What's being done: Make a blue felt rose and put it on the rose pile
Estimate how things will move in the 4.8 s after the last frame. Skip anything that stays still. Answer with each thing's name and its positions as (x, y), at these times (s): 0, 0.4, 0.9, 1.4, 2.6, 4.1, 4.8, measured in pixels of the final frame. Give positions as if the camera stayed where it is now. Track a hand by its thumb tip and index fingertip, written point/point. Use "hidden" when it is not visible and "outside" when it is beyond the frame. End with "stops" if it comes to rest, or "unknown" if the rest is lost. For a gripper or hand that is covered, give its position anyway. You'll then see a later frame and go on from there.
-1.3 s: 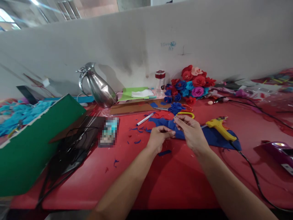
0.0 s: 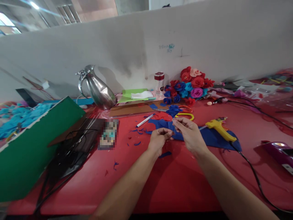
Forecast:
blue felt rose on a stem: (174, 111) (173, 111) (172, 112) (169, 113) (165, 115) stops
left hand: (175, 131)/(172, 134) (171, 127)/(167, 133) (168, 123)/(165, 134) (169, 129)/(168, 129) (165, 123)/(162, 125) stops
right hand: (172, 121)/(174, 122) (172, 120)/(172, 122) (171, 121)/(172, 123) (170, 122)/(171, 124) (166, 126)/(166, 128) stops

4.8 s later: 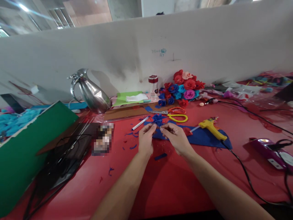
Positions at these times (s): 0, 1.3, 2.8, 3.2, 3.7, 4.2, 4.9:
blue felt rose on a stem: (157, 119) (159, 119) (163, 127) (164, 124) (171, 118) (168, 117) (168, 117)
left hand: (158, 125)/(156, 127) (159, 125)/(157, 127) (165, 129)/(162, 132) (165, 129)/(163, 125) (160, 126)/(159, 129) (162, 127)/(161, 130) (161, 126)/(159, 132)
right hand: (160, 129)/(161, 132) (162, 128)/(161, 131) (167, 133)/(162, 130) (164, 130)/(162, 129) (164, 125)/(163, 125) (163, 126)/(164, 127) (162, 126)/(165, 129)

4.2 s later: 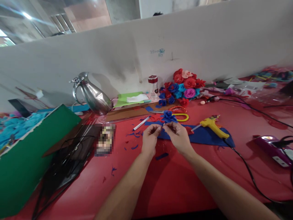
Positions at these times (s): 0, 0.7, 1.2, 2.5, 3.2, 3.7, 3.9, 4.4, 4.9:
blue felt rose on a stem: (168, 116) (168, 116) (166, 117) (161, 120) (158, 122) (159, 121) (159, 122) (159, 126) (162, 130)
right hand: (164, 126)/(164, 127) (162, 125)/(165, 128) (161, 126)/(164, 128) (159, 129)/(162, 131) (161, 130)/(161, 132) (160, 130)/(161, 132) (161, 130)/(162, 133) (162, 132)/(160, 131) (166, 135)/(163, 130)

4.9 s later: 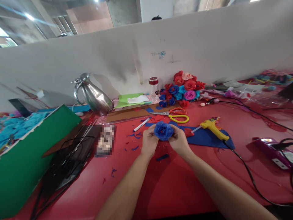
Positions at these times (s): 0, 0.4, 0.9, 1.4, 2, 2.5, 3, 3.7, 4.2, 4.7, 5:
blue felt rose on a stem: (163, 131) (162, 129) (165, 131) (161, 128) (162, 130) (159, 127) (158, 122) (160, 120) stops
left hand: (165, 131)/(166, 133) (165, 130)/(165, 132) (163, 131)/(165, 133) (162, 129)/(163, 131) (162, 129)/(163, 131) (163, 129)/(161, 129) (164, 129)/(161, 129) (162, 128)/(160, 129) (164, 128)/(163, 129) stops
right hand: (166, 136)/(163, 131) (165, 136)/(161, 130) (165, 136)/(163, 132) (165, 134)/(163, 131) (166, 133)/(164, 130) (163, 133)/(162, 130) (161, 132)/(162, 134) stops

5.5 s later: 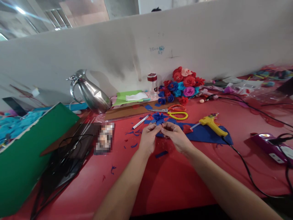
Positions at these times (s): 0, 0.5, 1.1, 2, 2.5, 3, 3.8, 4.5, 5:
blue felt rose on a stem: (159, 118) (160, 122) (168, 131) (165, 129) (163, 127) (159, 123) stops
left hand: (163, 125)/(162, 127) (164, 126)/(162, 127) (166, 129)/(164, 135) (165, 130)/(165, 130) (165, 129)/(165, 130) (164, 128)/(161, 127) (154, 127)/(157, 125) stops
right hand: (159, 128)/(162, 130) (159, 130)/(161, 130) (163, 131)/(164, 129) (170, 122)/(172, 125) (173, 117)/(177, 124) (174, 115)/(175, 121) (180, 112)/(180, 122) (178, 118)/(177, 119) (178, 116)/(178, 118)

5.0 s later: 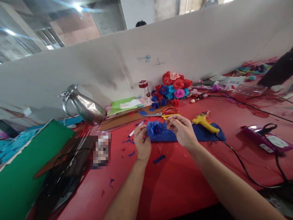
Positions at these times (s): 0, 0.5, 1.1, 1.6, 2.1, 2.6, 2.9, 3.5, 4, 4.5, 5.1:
blue felt rose on a stem: (155, 129) (156, 129) (158, 129) (158, 130) (158, 131) (150, 126) stops
left hand: (148, 132)/(151, 129) (149, 133)/(152, 129) (150, 131)/(154, 130) (150, 131)/(154, 130) (151, 131)/(155, 130) (153, 128)/(153, 129) (155, 130)/(153, 128) (150, 131)/(150, 127) (149, 131)/(150, 129) (153, 130)/(153, 128) (151, 130)/(150, 126)
right hand: (169, 120)/(169, 121) (168, 119)/(172, 126) (161, 125)/(163, 127) (161, 125)/(163, 130) (161, 126)/(163, 130) (169, 120)/(172, 124) (165, 123)/(170, 123) (160, 125)/(164, 133) (162, 127)/(163, 131) (159, 129)/(164, 133) (158, 129)/(159, 134)

